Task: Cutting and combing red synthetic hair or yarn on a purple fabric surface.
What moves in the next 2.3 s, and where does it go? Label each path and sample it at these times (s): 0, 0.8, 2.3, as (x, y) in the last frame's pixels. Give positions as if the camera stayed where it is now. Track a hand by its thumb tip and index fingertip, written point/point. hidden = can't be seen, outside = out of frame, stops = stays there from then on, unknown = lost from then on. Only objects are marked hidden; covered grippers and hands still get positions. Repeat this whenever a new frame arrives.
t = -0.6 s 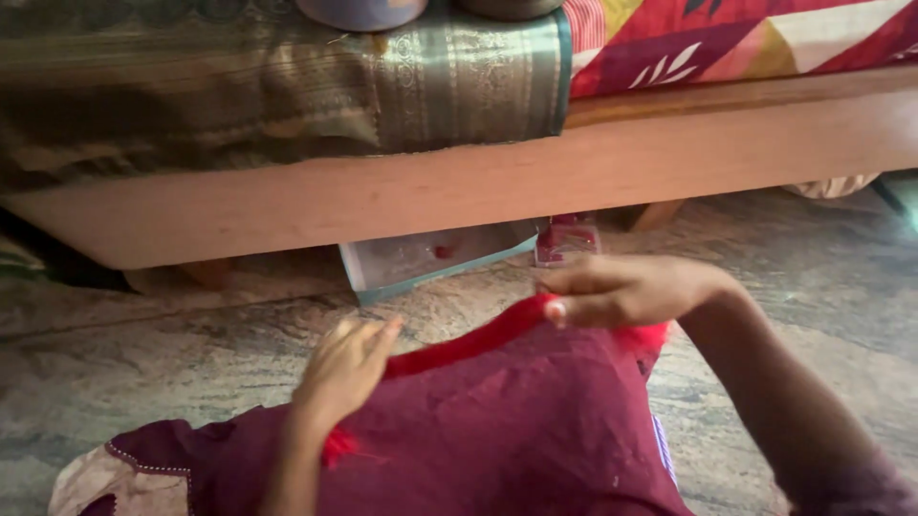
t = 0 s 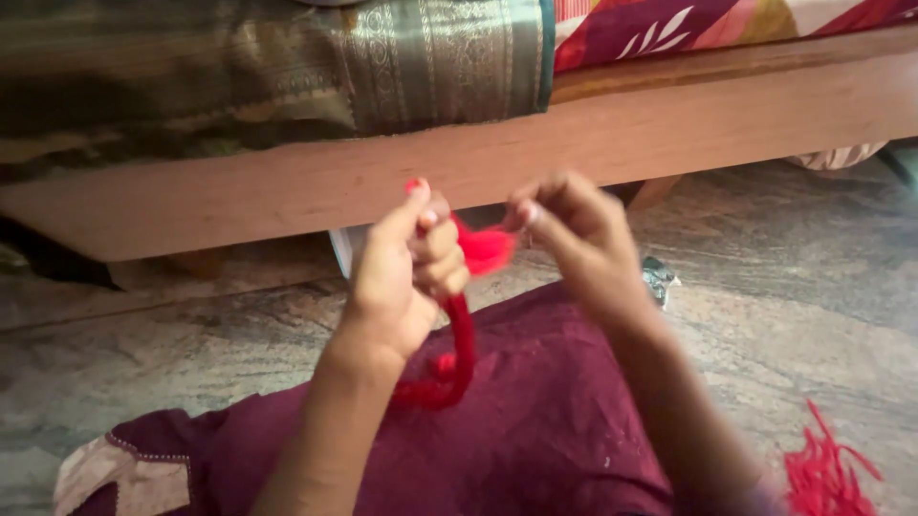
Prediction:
long smooth bundle of red yarn: (460, 330) (460, 379) (469, 394)
purple comb: (653, 418) (653, 418) (609, 338)
left hand: (424, 183)/(429, 224) (350, 372)/(361, 392) (387, 383)/(399, 409)
right hand: (496, 234)/(486, 220) (655, 394)/(672, 381) (626, 360)/(616, 333)

